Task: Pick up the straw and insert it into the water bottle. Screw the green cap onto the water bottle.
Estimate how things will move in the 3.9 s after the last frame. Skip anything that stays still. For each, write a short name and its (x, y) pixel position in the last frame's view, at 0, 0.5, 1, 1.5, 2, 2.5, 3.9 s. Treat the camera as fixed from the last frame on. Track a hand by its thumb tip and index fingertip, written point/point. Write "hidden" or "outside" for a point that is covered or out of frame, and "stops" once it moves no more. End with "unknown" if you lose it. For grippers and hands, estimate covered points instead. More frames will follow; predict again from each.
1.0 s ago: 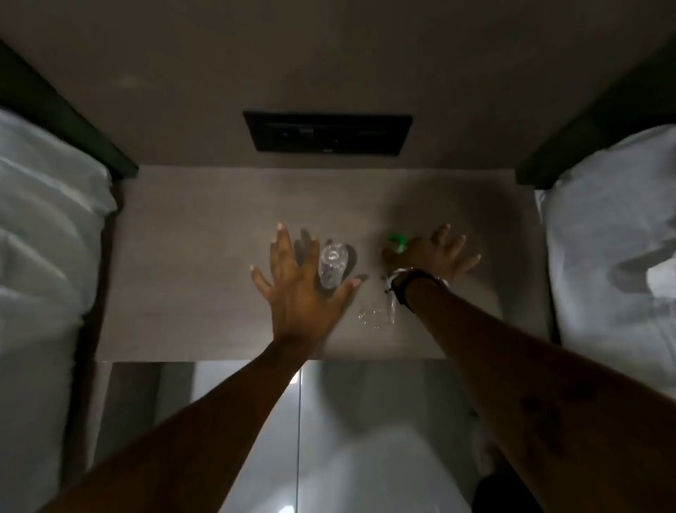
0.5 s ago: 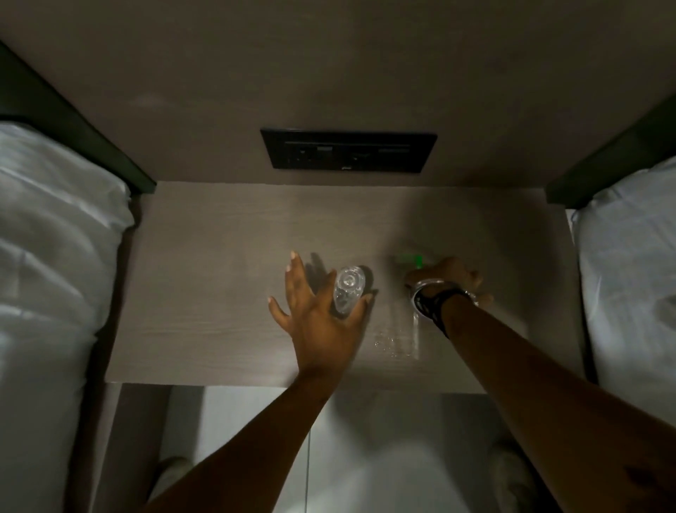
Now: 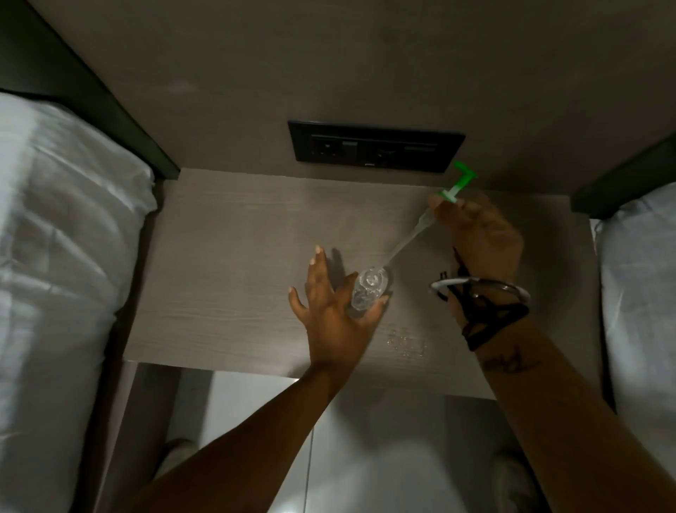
green pump cap with clear straw: (457, 186) (372, 282) (374, 272) stops
left hand: (388, 295)/(366, 270) (384, 298)/(368, 282) (376, 298)/(362, 286) (372, 289)/(347, 257) (375, 294)/(365, 284) (368, 292)/(362, 278) (369, 300)/(357, 263)
right hand: (428, 190)/(432, 200) (365, 293)/(374, 270) (349, 288)/(374, 270) (341, 299)/(372, 246) (361, 285)/(373, 273) (349, 294)/(364, 253) (354, 289)/(367, 254)

